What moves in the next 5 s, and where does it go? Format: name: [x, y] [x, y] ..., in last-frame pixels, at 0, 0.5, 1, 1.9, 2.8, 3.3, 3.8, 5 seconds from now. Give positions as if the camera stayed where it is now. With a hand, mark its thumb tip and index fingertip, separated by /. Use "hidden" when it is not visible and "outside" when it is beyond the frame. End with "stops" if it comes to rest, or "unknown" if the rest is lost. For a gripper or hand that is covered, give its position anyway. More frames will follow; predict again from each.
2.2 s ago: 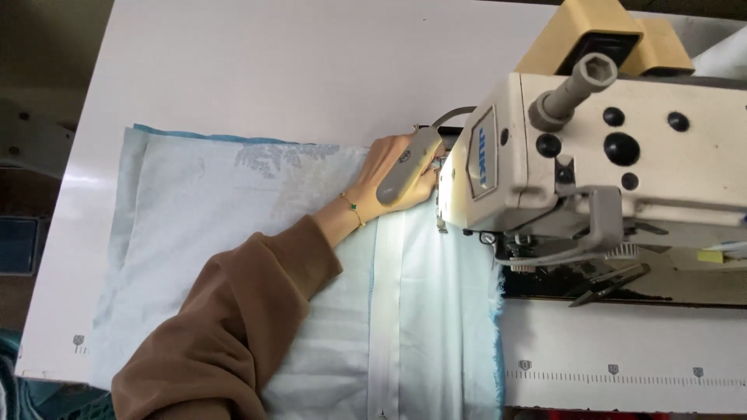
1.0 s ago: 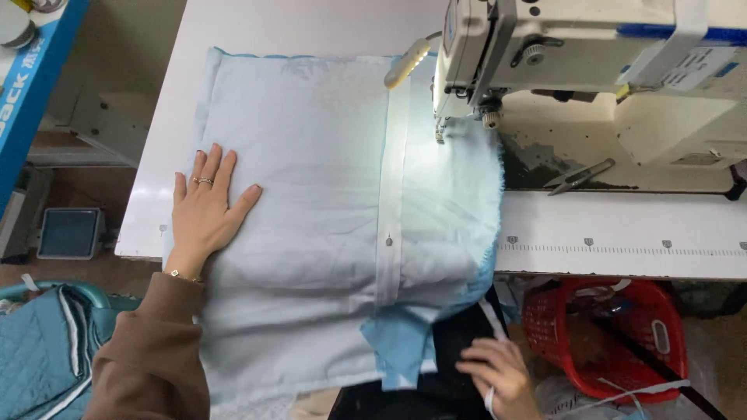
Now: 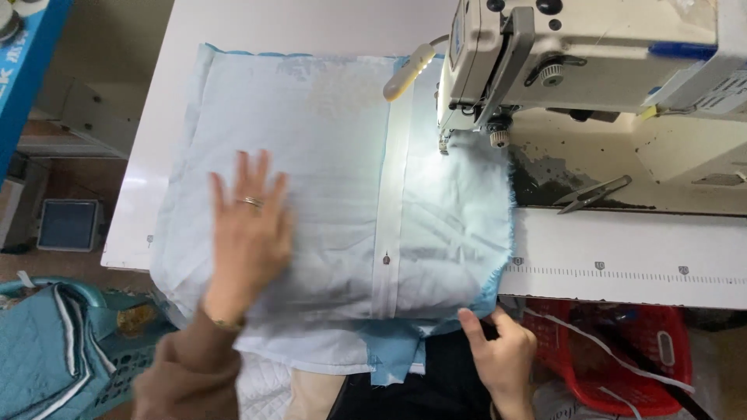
long white fabric tape: [549, 320] [566, 331] [550, 333] [446, 364] [455, 411] [456, 411] [543, 414] hidden
left hand: [287, 212]/[289, 179] [458, 354]/[465, 284] [375, 312]/[393, 323] [449, 346]/[460, 357] outside [447, 326]/[407, 310] [492, 374]/[480, 365] [447, 105]/[432, 94]
right hand: [468, 313]/[481, 320] [502, 313]/[492, 309] [456, 327]/[464, 312] [468, 384]/[454, 382] [438, 402]/[433, 399] [452, 399]/[439, 385] [460, 403]/[461, 418] unknown

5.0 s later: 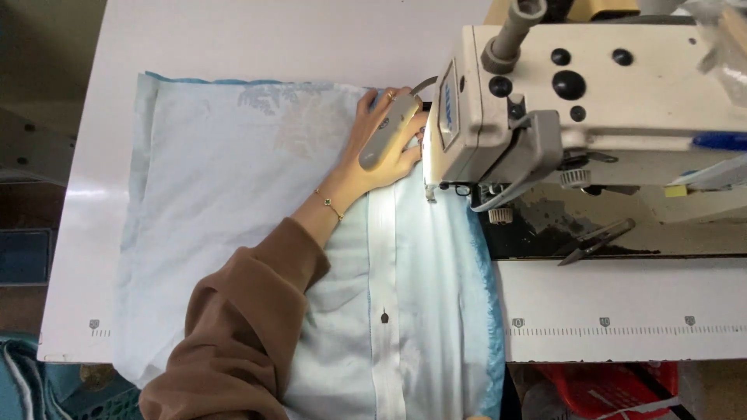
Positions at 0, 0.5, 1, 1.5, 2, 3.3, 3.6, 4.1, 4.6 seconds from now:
light blue fabric cover with zipper: [317, 294] [318, 213] [329, 165] [300, 142] [307, 162] [314, 167] [312, 172] [311, 176] [316, 179]
long white fabric tape: hidden hidden hidden [483, 389] outside outside outside outside hidden
left hand: [432, 148]/[414, 136] [428, 63]/[413, 54] [433, 27]/outside [404, 172]/[397, 131] [318, 313]/[316, 274] [421, 405]/[408, 371] [428, 410]/[425, 407] [428, 413]/[421, 394] [430, 419]/[422, 393]

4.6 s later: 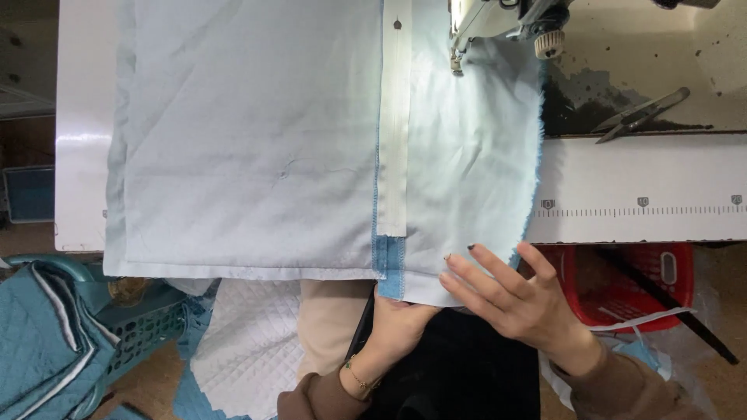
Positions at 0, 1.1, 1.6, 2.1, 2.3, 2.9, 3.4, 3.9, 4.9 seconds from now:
light blue fabric cover with zipper: [321, 47] [315, 30] [295, 18] [296, 8] outside outside outside outside outside
long white fabric tape: hidden [472, 312] [475, 315] [469, 268] [467, 251] [477, 195] [478, 164] [483, 177] [483, 177]
left hand: [451, 290]/[443, 268] [306, 171]/[280, 117] [416, 23]/outside [449, 8]/outside outside outside outside outside outside
right hand: [456, 281]/[446, 278] [463, 297]/[456, 280] [463, 297]/[462, 287] [453, 243]/[451, 244] [456, 200]/[448, 197] [479, 134]/[449, 118] [444, 94]/[441, 59] [453, 108]/[446, 73] [488, 83]/[452, 60]

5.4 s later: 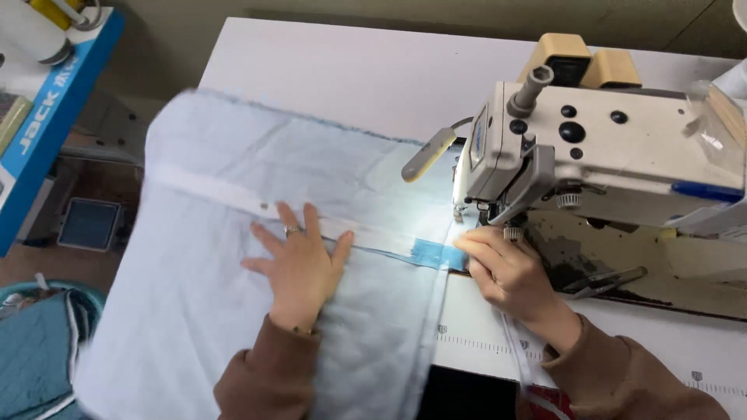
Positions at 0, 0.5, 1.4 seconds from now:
light blue fabric cover with zipper: [251, 245] [255, 284] [257, 245]
left hand: [348, 234]/[309, 207] [441, 235]/[439, 236] [438, 205]/[435, 202]
right hand: [468, 251]/[455, 246] [458, 258]/[454, 237] [460, 256]/[460, 224]

